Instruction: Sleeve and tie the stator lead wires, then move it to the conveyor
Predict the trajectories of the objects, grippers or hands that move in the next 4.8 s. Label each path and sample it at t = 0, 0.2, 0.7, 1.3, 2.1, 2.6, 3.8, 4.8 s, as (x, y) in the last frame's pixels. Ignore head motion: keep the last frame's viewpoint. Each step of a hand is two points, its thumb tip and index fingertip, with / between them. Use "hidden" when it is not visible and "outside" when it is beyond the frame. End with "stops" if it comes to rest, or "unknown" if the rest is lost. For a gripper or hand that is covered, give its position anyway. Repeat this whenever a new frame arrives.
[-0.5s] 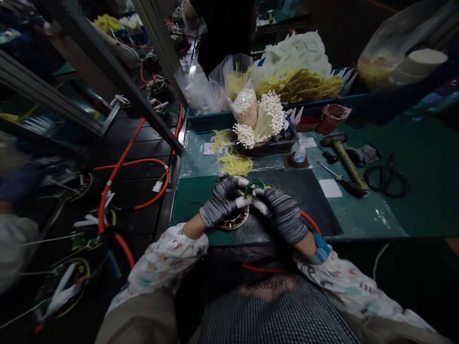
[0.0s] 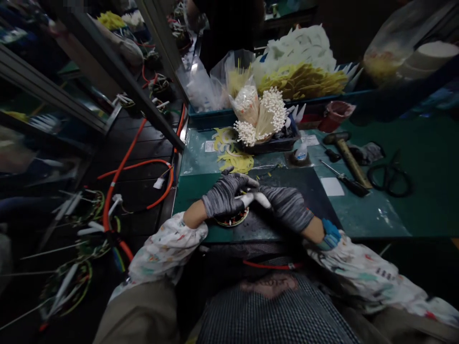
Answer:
yellow curved insulation piece: hidden hidden hidden hidden hidden (222, 147) (262, 184) hidden
left hand: (252, 195)/(257, 189) (252, 193)/(256, 188) (265, 216)/(265, 189) (263, 208)/(267, 198) (225, 158)/(228, 152) (218, 150)/(221, 148) (246, 198)/(257, 190) (229, 206)/(223, 189)
right hand: (252, 193)/(254, 195) (253, 182)/(254, 187) (273, 217)/(274, 197) (270, 229)/(261, 226) (263, 179)/(256, 186) (258, 182)/(254, 187) (258, 183)/(253, 184) (228, 216)/(224, 210)

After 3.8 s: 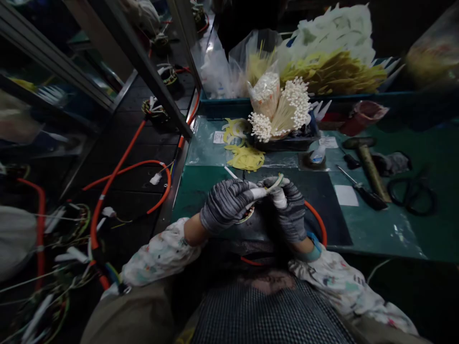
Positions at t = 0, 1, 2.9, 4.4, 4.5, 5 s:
wound stator with orange cable: (237, 203) (232, 200) (240, 216) (270, 206) (267, 205) (241, 194)
left hand: (254, 198)/(267, 191) (233, 202)/(227, 183) (237, 236)/(220, 200) (260, 213)/(266, 186) (259, 213)/(264, 184) (239, 200)/(241, 184)
right hand: (269, 184)/(262, 183) (232, 213)/(228, 206) (243, 217)/(253, 185) (264, 218)/(259, 203) (260, 217)/(258, 202) (253, 195)/(245, 196)

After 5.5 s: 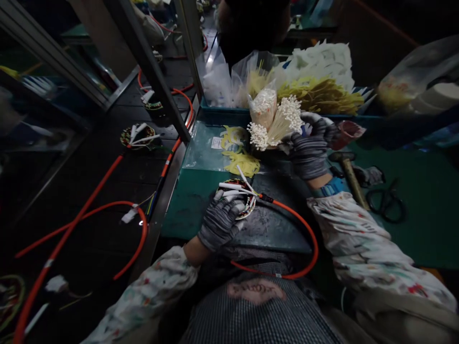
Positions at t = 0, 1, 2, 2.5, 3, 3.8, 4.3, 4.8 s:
white zip tie: hidden (249, 224) (248, 216) (245, 211) (254, 206) (268, 200) (269, 190) (268, 190)
left hand: (244, 217)/(245, 207) (245, 221)/(241, 212) (247, 220)/(242, 213) (246, 218)/(244, 211) (246, 220)/(243, 212) (238, 225)/(238, 216) (245, 222)/(238, 215) (246, 222)/(238, 216)
right hand: (275, 145)/(283, 139) (259, 239)/(253, 234) (247, 207)/(245, 205) (246, 221)/(245, 219) (240, 183)/(234, 186) (250, 159)/(247, 145) (297, 161)/(293, 158) (285, 242)/(264, 247)

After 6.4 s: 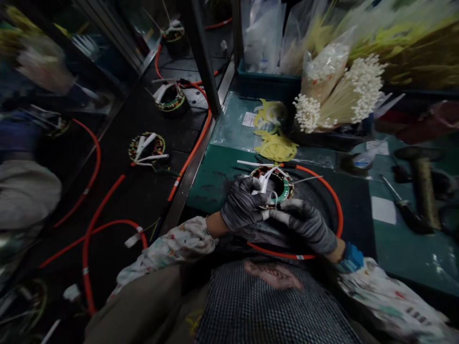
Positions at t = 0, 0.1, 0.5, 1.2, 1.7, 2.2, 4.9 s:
wound stator with orange cable: (272, 187) (272, 187) (267, 186) (269, 186) (273, 214) (290, 211) (119, 151)
small glue bottle: (363, 160) (363, 160) (363, 160) (344, 199) (288, 235) (313, 234) hidden
white zip tie: (307, 180) (306, 178) (304, 178) (302, 178) (312, 245) hidden hidden
white zip tie: (275, 202) (275, 201) hidden hidden (279, 251) (287, 248) hidden
left hand: (272, 213)/(263, 201) (271, 211)/(263, 201) (267, 211)/(257, 198) (275, 176)/(272, 167) (270, 220)/(279, 199) (294, 212)/(309, 198) (180, 174)/(175, 165)
right hand: (274, 216)/(269, 211) (276, 219)/(269, 216) (298, 178)/(289, 177) (334, 200)/(337, 195) (280, 238)/(273, 224) (297, 232)/(294, 220) (171, 199)/(185, 188)

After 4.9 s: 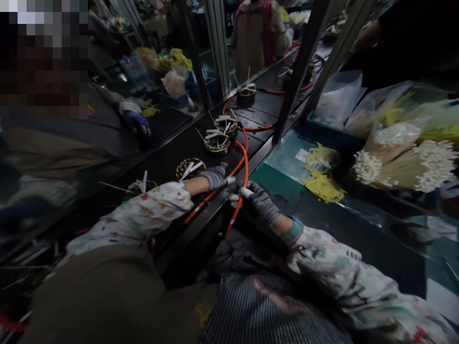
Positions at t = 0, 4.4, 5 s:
wound stator with orange cable: (191, 172) hidden (292, 211)

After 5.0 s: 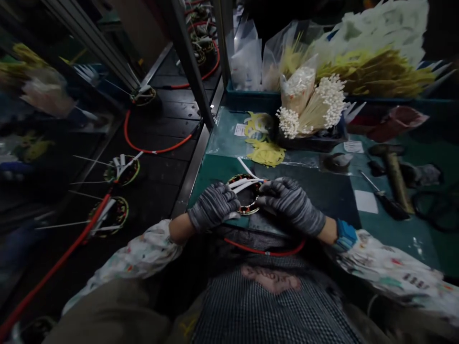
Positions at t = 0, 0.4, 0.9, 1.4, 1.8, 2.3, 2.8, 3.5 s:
yellow curved insulation piece: hidden hidden hidden hidden hidden (255, 152) (281, 171) (277, 184)
left hand: (238, 213)/(234, 206) (256, 194)/(259, 176) (268, 181)/(268, 172) (265, 186)/(276, 177) (258, 184)/(263, 175) (256, 154)/(251, 152) (257, 183)/(271, 179) (263, 183)/(253, 177)
right hand: (258, 205)/(253, 201) (292, 201)/(288, 188) (279, 221)/(291, 196) (287, 213)/(291, 209) (284, 176)/(280, 176) (279, 175)/(270, 177) (278, 169)/(268, 169) (268, 193)/(270, 180)

